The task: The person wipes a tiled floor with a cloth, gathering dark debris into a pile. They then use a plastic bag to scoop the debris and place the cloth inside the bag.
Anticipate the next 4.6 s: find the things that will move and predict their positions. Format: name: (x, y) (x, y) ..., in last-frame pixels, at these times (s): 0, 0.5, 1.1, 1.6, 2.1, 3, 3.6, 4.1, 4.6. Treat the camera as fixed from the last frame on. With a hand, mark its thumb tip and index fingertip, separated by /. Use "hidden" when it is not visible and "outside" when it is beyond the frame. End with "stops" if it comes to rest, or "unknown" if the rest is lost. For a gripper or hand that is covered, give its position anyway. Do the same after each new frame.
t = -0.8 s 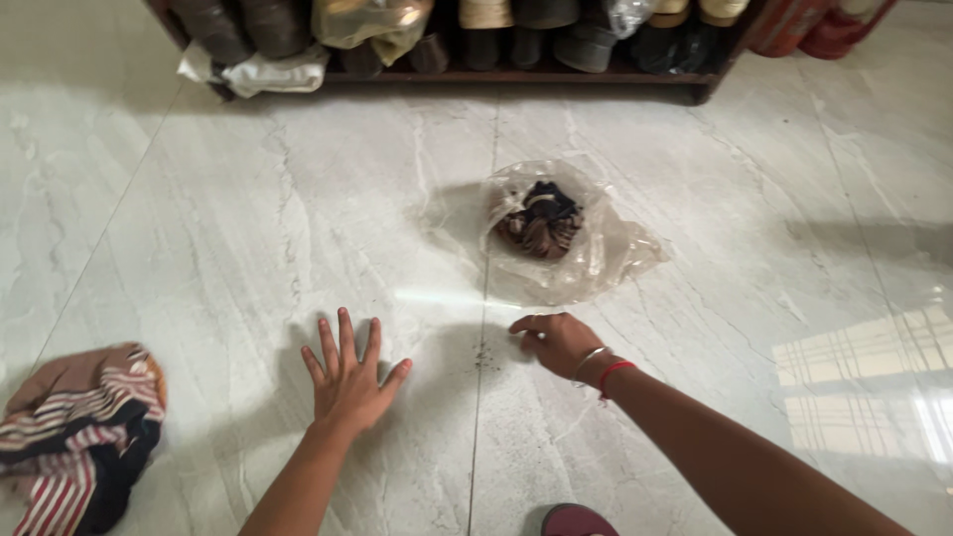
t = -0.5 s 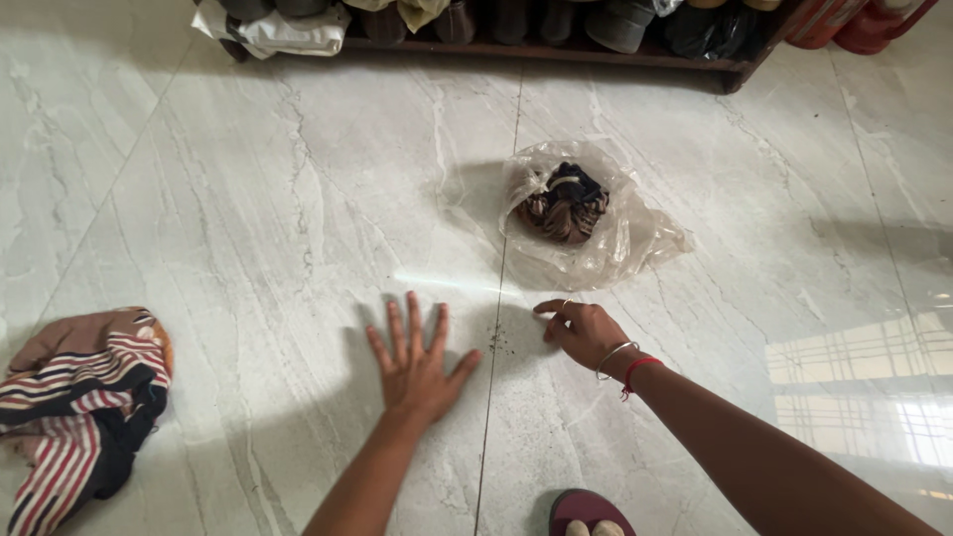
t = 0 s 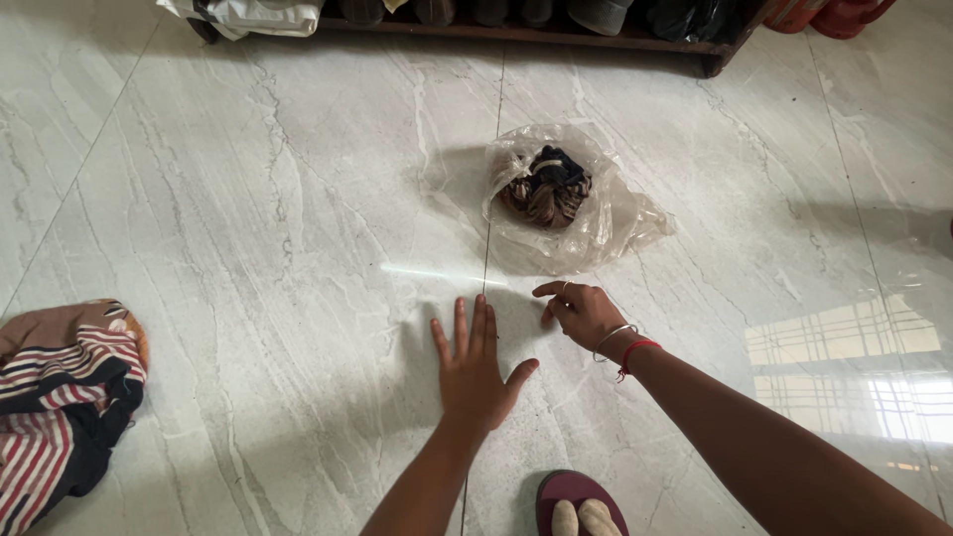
dark debris crumbs: (500, 325) (500, 325) (500, 325) (500, 325) (500, 325) (508, 305) hidden hidden hidden
left hand: (537, 361)/(485, 304) (549, 368)/(488, 307) (494, 196)/(508, 210) (560, 198)/(557, 203) (520, 137)/(533, 153) (550, 355)/(498, 293) (566, 281)/(517, 244) (542, 117)/(542, 128) (524, 91)/(521, 106)
right hand: (556, 302)/(537, 294) (581, 305)/(561, 296) (570, 241)/(565, 237) (576, 237)/(579, 241) (564, 156)/(529, 173) (594, 207)/(552, 222) (613, 195)/(575, 204) (576, 139)/(537, 157) (557, 116)/(527, 121)

